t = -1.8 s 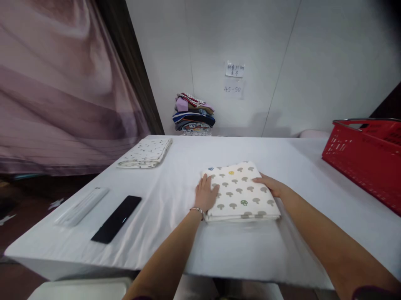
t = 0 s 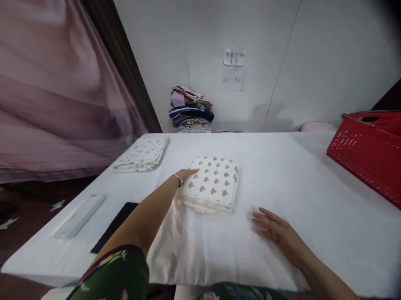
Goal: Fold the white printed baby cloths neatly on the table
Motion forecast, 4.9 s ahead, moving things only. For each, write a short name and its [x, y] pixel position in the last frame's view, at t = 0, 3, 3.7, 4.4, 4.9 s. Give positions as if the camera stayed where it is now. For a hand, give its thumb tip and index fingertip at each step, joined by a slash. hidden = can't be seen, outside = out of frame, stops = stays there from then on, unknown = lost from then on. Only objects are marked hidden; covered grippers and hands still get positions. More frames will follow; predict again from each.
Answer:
white cloth with grey mushroom print: [212, 182] [200, 193] stops
left hand: [200, 170]/[195, 176] [178, 181]/[178, 189] stops
right hand: [263, 216]/[260, 207] [225, 177]/[228, 179] [219, 179]/[226, 185] [224, 204]/[229, 209] [222, 209]/[229, 215]

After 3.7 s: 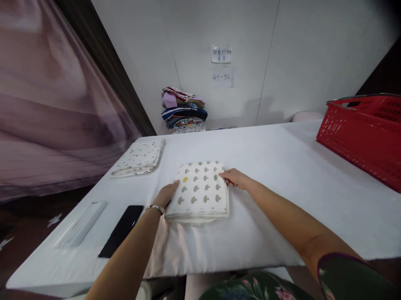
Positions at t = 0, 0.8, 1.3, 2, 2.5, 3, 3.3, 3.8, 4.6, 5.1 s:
left hand: [178, 180]/[179, 188] [180, 182]/[179, 189] [180, 182]/[179, 188] [180, 183]/[179, 189] [180, 183]/[180, 189] [180, 183]/[179, 188] [180, 181]/[180, 188] [179, 183]/[178, 190] [219, 217]/[223, 198] [217, 208]/[220, 197]
right hand: [218, 174]/[225, 179] [224, 196]/[230, 200] [223, 202]/[230, 206] [224, 197]/[230, 199] [226, 199]/[230, 202] [224, 195]/[229, 196] [219, 190]/[224, 197] [221, 197]/[227, 203] [221, 195]/[228, 204] [222, 191]/[230, 201]

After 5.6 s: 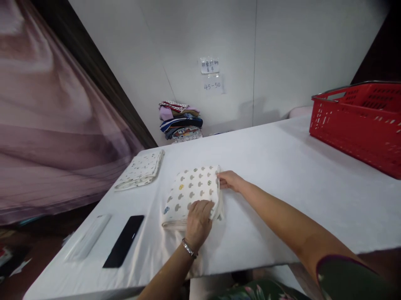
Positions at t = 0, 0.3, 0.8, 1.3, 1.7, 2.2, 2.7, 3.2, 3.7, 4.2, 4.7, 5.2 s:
left hand: [205, 216]/[215, 205] [206, 216]/[217, 209] [208, 220]/[219, 209] [208, 225]/[220, 207] [217, 228]/[221, 209] [209, 227]/[207, 212] [169, 231]/[170, 216] [165, 223]/[167, 218] [165, 227]/[167, 219] [174, 224]/[178, 220] [174, 228]/[180, 221] [179, 223]/[180, 219]
right hand: [215, 174]/[215, 178] [214, 169]/[213, 172] [215, 174]/[217, 174] [211, 169]/[213, 160] [206, 179]/[208, 168] [203, 197]/[204, 184] [201, 225]/[197, 215] [205, 227]/[197, 220] [206, 230]/[199, 221] [204, 228]/[198, 220] [204, 228]/[199, 224] [203, 225]/[199, 221]

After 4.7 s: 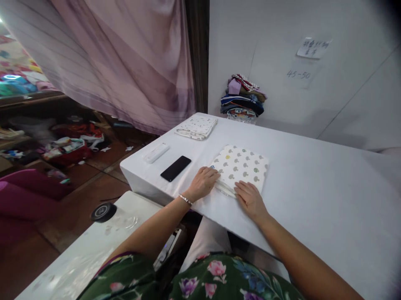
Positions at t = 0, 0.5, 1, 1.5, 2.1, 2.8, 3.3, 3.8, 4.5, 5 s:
left hand: [215, 180]/[220, 178] [218, 178]/[220, 177] [224, 185]/[222, 186] [221, 184]/[221, 186] [221, 183]/[226, 179] [213, 182]/[220, 179] [213, 180]/[217, 179] [213, 176]/[218, 174] [214, 181]/[221, 175] [223, 182]/[225, 171]
right hand: [238, 194]/[233, 189] [238, 192]/[234, 188] [239, 190]/[234, 186] [235, 193]/[233, 187] [239, 190]/[235, 187] [238, 198]/[232, 189] [244, 197]/[233, 189] [243, 195]/[236, 183] [245, 197]/[235, 188] [234, 188]/[233, 176]

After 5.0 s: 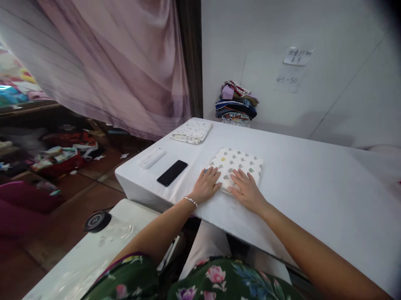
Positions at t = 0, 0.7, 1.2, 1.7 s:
left hand: [220, 184]/[221, 173] [214, 167]/[212, 163] [217, 166]/[213, 167] [220, 162]/[219, 168]
right hand: [231, 189]/[229, 177] [258, 171]/[264, 166] [253, 172]/[254, 177] [254, 171]/[252, 173]

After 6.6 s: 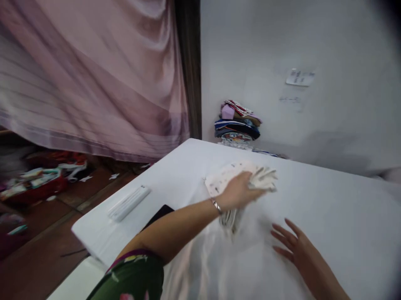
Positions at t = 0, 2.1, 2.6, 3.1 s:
white cloth with small scattered print: [237, 188] outside outside [271, 192]
left hand: [259, 191]/[254, 180] [200, 189]/[201, 187] outside [201, 208]/[206, 208]

